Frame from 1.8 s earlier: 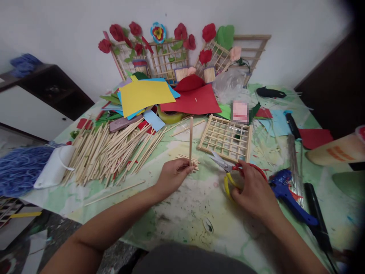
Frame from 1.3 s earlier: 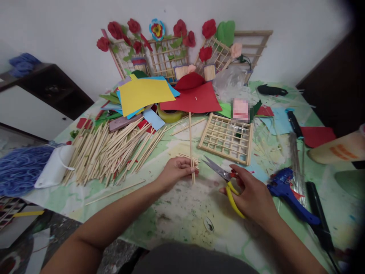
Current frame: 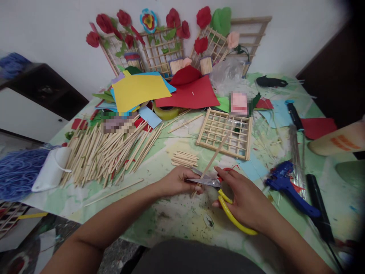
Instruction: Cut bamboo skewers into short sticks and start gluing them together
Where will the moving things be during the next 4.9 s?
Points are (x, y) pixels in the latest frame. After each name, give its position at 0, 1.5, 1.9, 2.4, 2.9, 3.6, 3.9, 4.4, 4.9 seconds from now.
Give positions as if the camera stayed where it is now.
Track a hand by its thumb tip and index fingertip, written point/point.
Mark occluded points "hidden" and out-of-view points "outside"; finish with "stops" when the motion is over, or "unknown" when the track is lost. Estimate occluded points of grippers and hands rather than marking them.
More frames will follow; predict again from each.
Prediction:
scissors with red and yellow handles: (220, 186) (218, 181) (218, 181) (218, 180) (218, 180) (217, 179) (217, 179) (217, 176) (232, 144)
long bamboo skewer: (212, 161) (215, 153) (216, 153) (215, 154) (218, 156) (218, 157) (221, 158) (216, 154) (188, 135)
left hand: (203, 191)/(204, 194) (200, 174)/(198, 185) (200, 174)/(198, 180) (198, 173)/(198, 182) (199, 171)/(199, 182) (200, 172)/(199, 182) (202, 173)/(199, 183) (201, 170)/(199, 177) (183, 150)/(185, 154)
right hand: (213, 201)/(214, 168) (214, 189)/(216, 162) (214, 189)/(215, 166) (214, 190)/(216, 163) (214, 189)/(216, 163) (214, 189)/(216, 162) (214, 189)/(216, 162) (214, 187)/(215, 160) (228, 154)/(236, 134)

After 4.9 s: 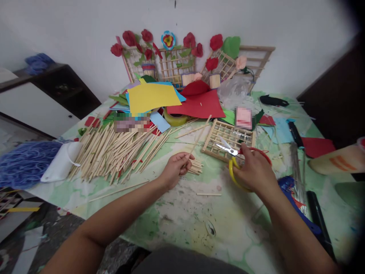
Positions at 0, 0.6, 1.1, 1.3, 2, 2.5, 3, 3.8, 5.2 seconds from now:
long bamboo skewer: (197, 142) (206, 172) (208, 174) (210, 174) (209, 170) (221, 175) (216, 173) (209, 170) (204, 175)
short bamboo stick: (209, 195) (209, 195) (209, 195) (209, 195) (209, 195) (209, 195) (209, 195) (209, 195) (206, 185)
left hand: (191, 155)/(193, 159) (197, 174)/(200, 168) (197, 175)/(198, 173) (196, 174)/(197, 173) (198, 163)/(199, 166) (199, 176)/(201, 176) (190, 160)/(191, 151) (202, 176)/(204, 167) (204, 176)/(204, 183)
right hand: (232, 164)/(241, 145) (211, 173)/(208, 165) (209, 176)/(207, 181) (210, 177)/(207, 180) (206, 171)/(202, 175) (222, 161)/(220, 162) (224, 161)/(221, 160) (216, 164)/(213, 164) (214, 181)/(215, 187)

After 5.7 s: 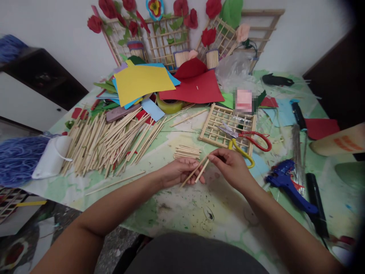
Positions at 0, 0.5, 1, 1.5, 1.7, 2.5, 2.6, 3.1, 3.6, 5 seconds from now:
scissors with red and yellow handles: (239, 136) (239, 136) (239, 136) (239, 136) (239, 136) (239, 137) (240, 138) (243, 143) (239, 151) (217, 181)
long bamboo skewer: (194, 171) (196, 178) (196, 176) (197, 177) (196, 176) (184, 170) (185, 171) (184, 163) (184, 156) (191, 163)
short bamboo stick: (202, 170) (201, 172) (200, 169) (200, 169) (200, 169) (189, 163) (189, 165) hidden hidden hidden
left hand: (200, 164)/(202, 172) (202, 170)/(206, 177) (203, 171)/(204, 174) (203, 171)/(204, 174) (203, 170)/(205, 173) (198, 156)/(199, 155) (197, 156)/(198, 156) (194, 154)/(191, 156) (196, 156)/(192, 158) (197, 166)/(192, 172)
right hand: (209, 156)/(208, 160) (207, 157)/(206, 160) (206, 157)/(201, 155) (204, 160)/(200, 153) (204, 160)/(200, 155) (244, 152)/(246, 138) (244, 150)/(246, 137) (245, 156)/(248, 142) (238, 160)/(243, 142) (207, 185)/(210, 159)

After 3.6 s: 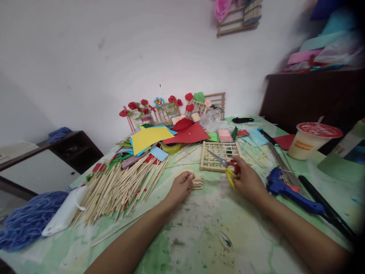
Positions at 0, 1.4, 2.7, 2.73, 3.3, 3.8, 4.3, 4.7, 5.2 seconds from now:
scissors with red and yellow handles: (228, 165) (217, 189) (217, 189) (217, 189) (224, 174) (226, 168) stops
long bamboo skewer: (188, 177) (193, 180) (193, 183) (193, 183) (194, 182) (197, 204) (201, 205) (204, 211) (203, 212)
short bamboo stick: hidden hidden hidden hidden hidden (199, 193) (204, 195) (205, 198) (205, 198)
left hand: (196, 174)/(195, 180) (198, 180)/(196, 189) (199, 182)/(202, 189) (199, 182)/(202, 189) (200, 179)/(203, 179) (203, 181)/(204, 183) (207, 186)/(209, 187) (209, 188)/(212, 190) (209, 189)/(212, 190)
right hand: (233, 175)/(231, 160) (212, 200)/(209, 177) (215, 199)/(210, 176) (215, 199)/(210, 176) (223, 182)/(224, 167) (223, 179)/(224, 166) (207, 207)/(203, 182) (206, 205)/(203, 183) (203, 218)/(202, 184)

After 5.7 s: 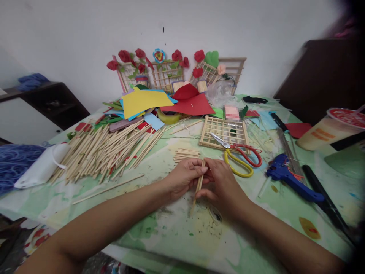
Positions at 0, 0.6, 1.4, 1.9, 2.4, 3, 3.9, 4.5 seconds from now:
long bamboo skewer: (198, 188) (198, 180) (200, 182) (201, 184) (203, 184) (204, 188) (193, 156) (195, 162)
short bamboo stick: (201, 176) (198, 168) (200, 169) (200, 169) (201, 169) (200, 169) (196, 164) (198, 171)
left hand: (211, 168)/(210, 168) (202, 158)/(201, 159) (203, 160)/(202, 158) (205, 160)/(201, 156) (204, 160)/(199, 156) (202, 159)/(199, 155) (202, 160)/(204, 159) (204, 162)/(204, 160)
right hand: (194, 192)/(201, 161) (201, 181)/(202, 192) (199, 184)/(207, 196) (199, 185)/(209, 196) (199, 183)/(210, 193) (200, 180)/(209, 193) (206, 180)/(205, 177) (201, 183)/(205, 177)

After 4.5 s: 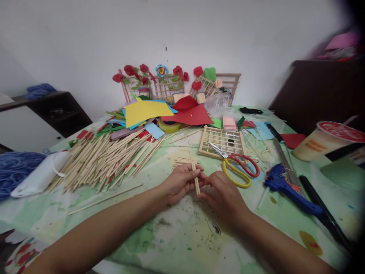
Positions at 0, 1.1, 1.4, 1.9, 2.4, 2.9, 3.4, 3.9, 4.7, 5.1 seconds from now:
scissors with red and yellow handles: (228, 158) (228, 157) (229, 157) (235, 155) (226, 165) (219, 173) (217, 177) (217, 179) (224, 170) (222, 170)
long bamboo skewer: (194, 171) (191, 159) (199, 154) (188, 158) (197, 164) (194, 164) (198, 166) (200, 167) (200, 162) (199, 163)
short bamboo stick: (197, 180) (193, 169) (197, 167) (191, 168) (195, 174) (194, 175) (195, 178) (195, 180) hidden hidden
left hand: (203, 171)/(202, 170) (199, 165)/(202, 163) (203, 174)/(207, 173) (197, 162)/(198, 159) (204, 174)/(203, 176) (203, 173)/(202, 173) (205, 177)/(204, 179) (205, 179)/(203, 181) (196, 172)/(196, 174) (190, 166)/(193, 168)
right hand: (200, 193)/(203, 187) (230, 169)/(232, 158) (236, 172)/(235, 159) (231, 167)/(239, 151) (220, 175)/(223, 162) (217, 184)/(216, 170) (214, 190)/(213, 174) (211, 194)/(210, 173) (217, 177)/(217, 164) (219, 178)/(216, 165)

